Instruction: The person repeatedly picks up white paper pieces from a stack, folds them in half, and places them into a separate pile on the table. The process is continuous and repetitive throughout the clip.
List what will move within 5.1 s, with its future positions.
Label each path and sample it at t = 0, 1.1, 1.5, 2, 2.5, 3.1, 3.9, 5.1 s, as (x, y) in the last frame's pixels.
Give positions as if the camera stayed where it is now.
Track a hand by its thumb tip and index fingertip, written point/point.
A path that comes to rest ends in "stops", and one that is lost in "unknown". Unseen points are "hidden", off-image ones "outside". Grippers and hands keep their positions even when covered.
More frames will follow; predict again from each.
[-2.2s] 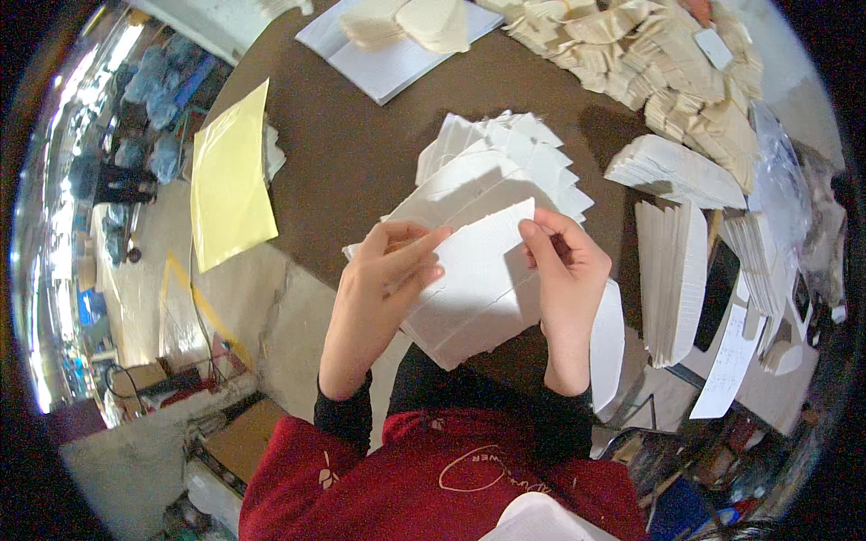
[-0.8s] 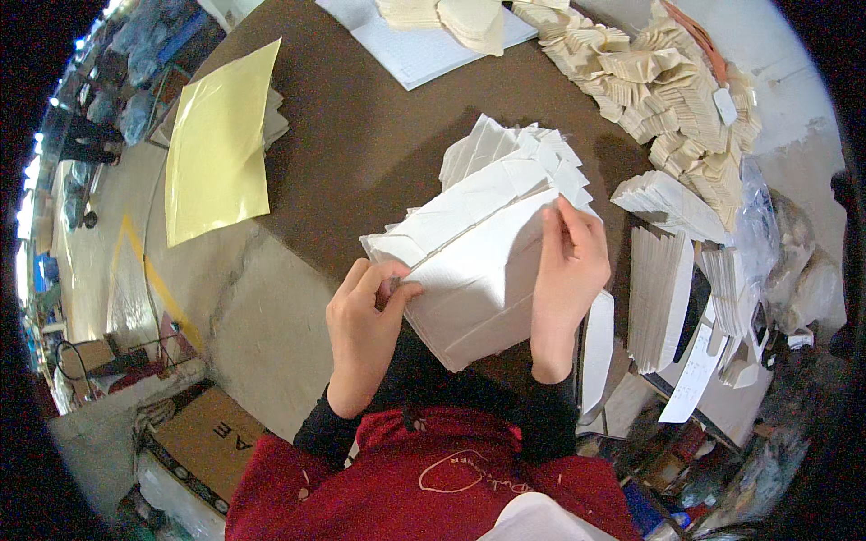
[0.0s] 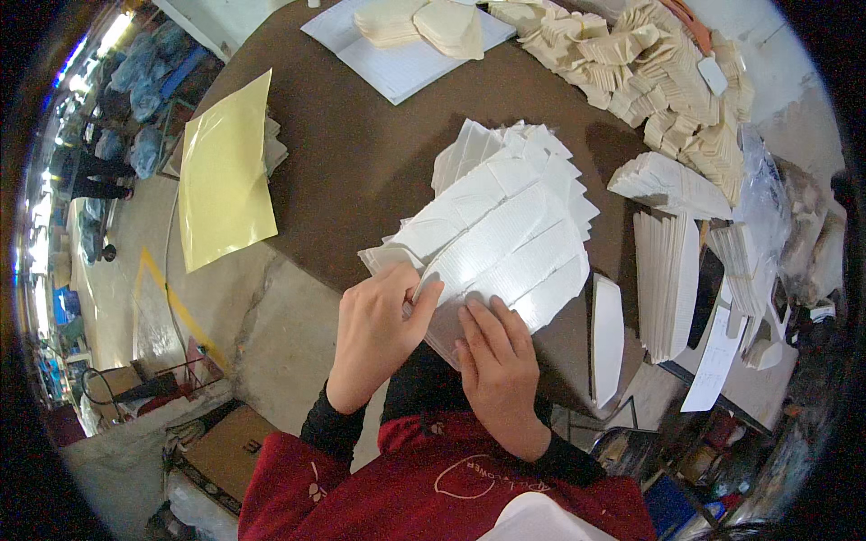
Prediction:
bunch of curved white paper strips: (487, 243) (554, 314) (510, 285) (506, 286) (509, 277) (504, 280) (513, 274) (531, 267)
left hand: (429, 285)/(408, 297) (477, 348)/(455, 362) (435, 329)/(429, 325) (431, 320)/(421, 315) (446, 333)/(428, 311) (448, 330)/(423, 317) (469, 321)/(443, 345) (457, 327)/(433, 300)
right hand: (465, 342)/(469, 312) (609, 299)/(602, 280) (559, 263)/(557, 268) (552, 267)/(567, 240) (551, 272)/(572, 247) (476, 372)/(479, 336) (484, 360)/(481, 333) (508, 322)/(508, 299)

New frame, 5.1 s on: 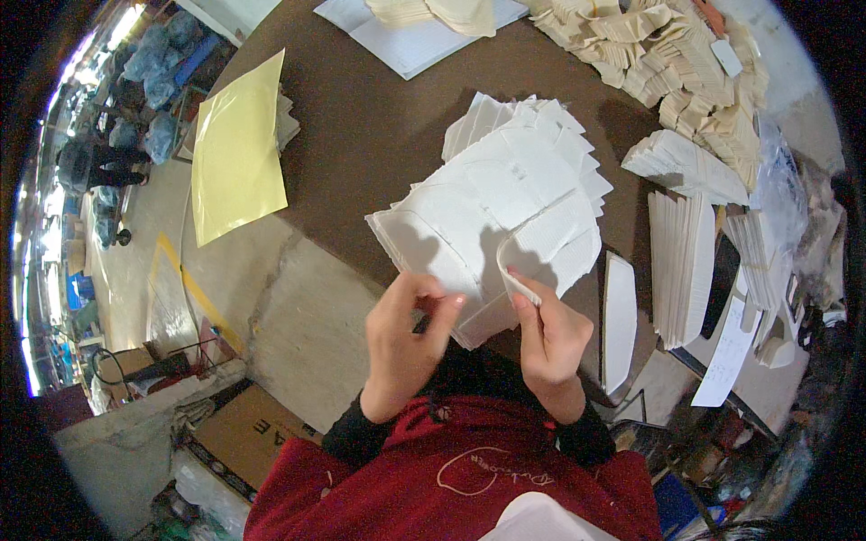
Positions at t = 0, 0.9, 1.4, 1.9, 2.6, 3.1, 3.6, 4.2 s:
bunch of curved white paper strips: (541, 241) (499, 276) (550, 330) (516, 342) (549, 371) (545, 365) (557, 319) (527, 290)
left hand: (464, 300)/(441, 272) (459, 269)/(482, 239) (525, 343)/(539, 309) (509, 308)/(537, 330) (530, 328)/(551, 353) (543, 346)/(562, 365) (494, 360)/(499, 342) (480, 329)/(472, 296)
right hand: (517, 298)/(518, 273) (504, 416)/(493, 380) (562, 317)/(580, 278) (568, 324)/(577, 311) (611, 343)/(631, 323) (591, 312)/(602, 286) (606, 287)/(620, 254) (579, 261)/(586, 224)

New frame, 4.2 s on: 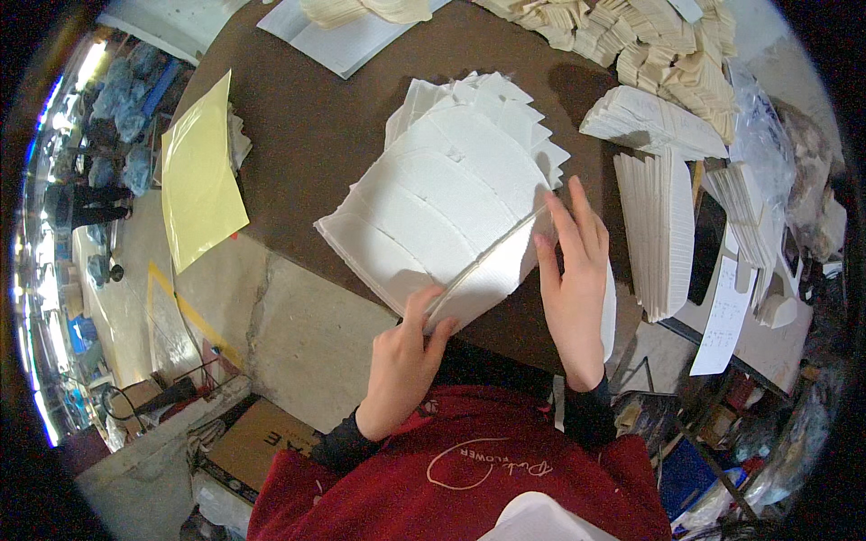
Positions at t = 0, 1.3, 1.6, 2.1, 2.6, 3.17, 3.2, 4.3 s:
bunch of curved white paper strips: (490, 275) (533, 310) (508, 349) (631, 345) (596, 295) stops
left hand: (448, 320)/(436, 287) (485, 322)/(484, 313) (462, 296)/(475, 278) (482, 315)/(498, 296) (563, 359)/(584, 316) (558, 370)/(583, 319) (547, 367)/(572, 312) (378, 375)/(361, 356)
right hand: (543, 238)/(544, 198) (511, 313)/(563, 262) (506, 360)/(515, 346) (644, 331)/(661, 295) (609, 283)/(611, 262) (602, 303)/(605, 262) (597, 304)/(600, 263) (456, 370)/(453, 353)

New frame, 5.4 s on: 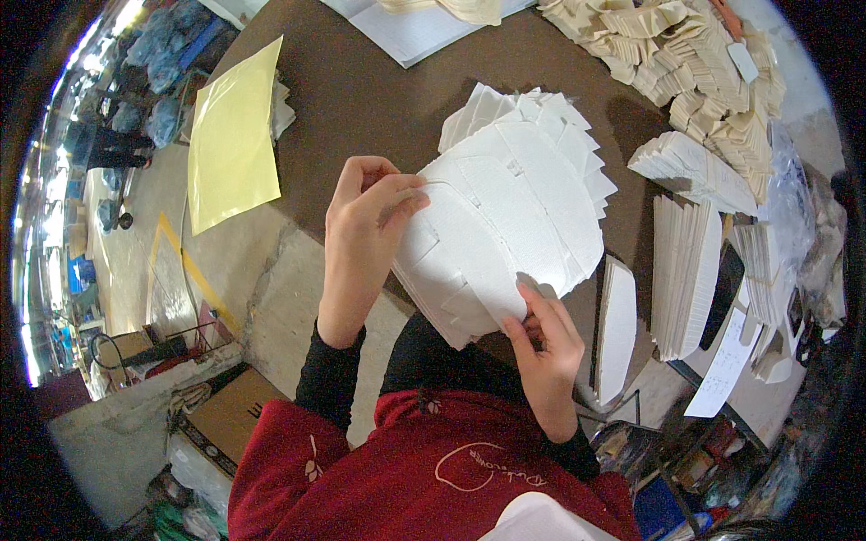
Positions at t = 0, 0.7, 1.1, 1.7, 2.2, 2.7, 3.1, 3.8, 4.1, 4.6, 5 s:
second bunch of curved white paper strips: (471, 250) (468, 263) (471, 247) (472, 245) (469, 241) (479, 280) (484, 299) (437, 334) (524, 373) (512, 378) (500, 282)
stack of white die-cut paper sheets: (494, 227) (494, 227) (494, 227) (494, 227) (502, 230) (499, 254) (500, 266) (494, 270) stops
left hand: (418, 200)/(413, 181) (408, 218)/(401, 204) (414, 193)/(410, 182) (420, 206)/(410, 182) (426, 213)/(410, 196) (430, 275)/(421, 275) (445, 309)/(412, 328) (402, 289)/(405, 265) (423, 310)/(443, 283) (487, 384)/(487, 357) (408, 264)/(414, 260)
right hand: (506, 319)/(520, 284) (509, 332)/(520, 300) (502, 325)/(518, 289) (509, 313)/(520, 280) (534, 301)/(537, 268) (530, 278)/(526, 257) (518, 290)/(520, 262) (452, 324)/(451, 322) (564, 393)/(551, 387) (538, 383)/(541, 366) (568, 316)/(574, 291)

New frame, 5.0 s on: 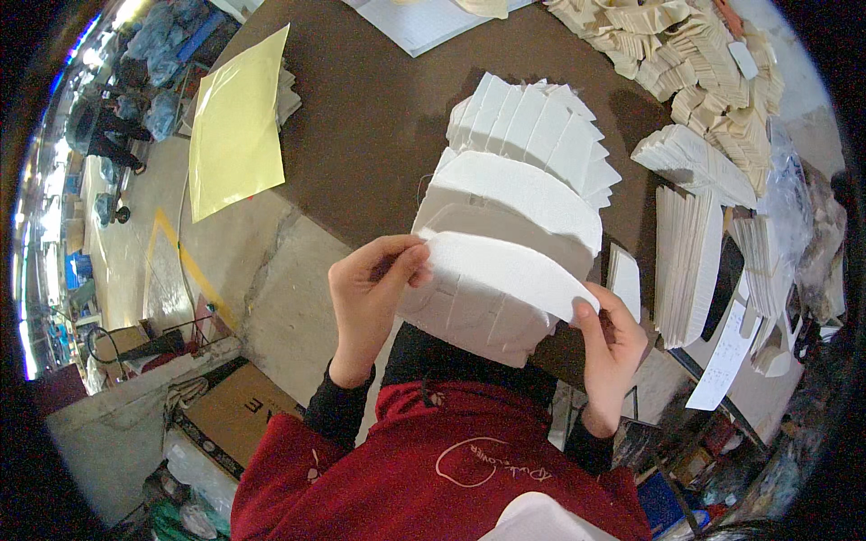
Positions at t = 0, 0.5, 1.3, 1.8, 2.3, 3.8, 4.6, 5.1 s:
second bunch of curved white paper strips: (507, 268) (503, 247) (505, 246) (506, 244) (497, 254) (522, 200) (522, 227) (512, 255)
left hand: (415, 249)/(421, 245) (428, 228)/(422, 211) (452, 250)/(429, 216) (455, 254)/(431, 211) (449, 257)/(435, 239) (481, 217)/(499, 156) (481, 223)/(471, 232) (469, 270)/(474, 262)
right hand: (574, 302)/(580, 278) (568, 280)/(576, 257) (547, 295)/(575, 251) (549, 285)/(575, 249) (544, 294)/(561, 274) (537, 240)/(571, 191) (538, 250)/(565, 223) (544, 284)/(544, 275)

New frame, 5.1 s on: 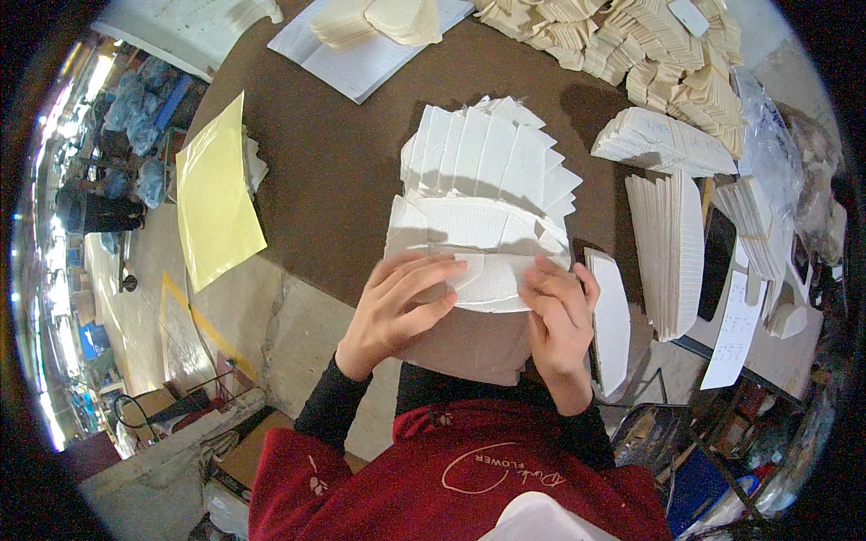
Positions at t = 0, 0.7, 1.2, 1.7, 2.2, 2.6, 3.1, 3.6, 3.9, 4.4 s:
second bunch of curved white paper strips: (484, 280) (529, 300) (483, 300) (510, 306) (518, 370) (417, 263) (540, 305) (533, 306) (502, 298) (555, 320)
left hand: (446, 302)/(446, 296) (446, 303)/(419, 219) (411, 283)/(473, 233) (503, 311)/(519, 241) (511, 414)/(554, 329) (431, 295)/(449, 221) (476, 284)/(533, 228) (514, 303)/(536, 250) (489, 297)/(511, 266) (560, 326)/(566, 281)
right hand: (523, 301)/(520, 294) (551, 349)/(564, 338) (519, 349)/(526, 325) (538, 347)/(534, 330) (564, 382)/(562, 366) (698, 366)/(693, 341) (582, 345)/(586, 321) (572, 343)/(578, 318) (548, 347)/(563, 321) (587, 371)/(590, 353)

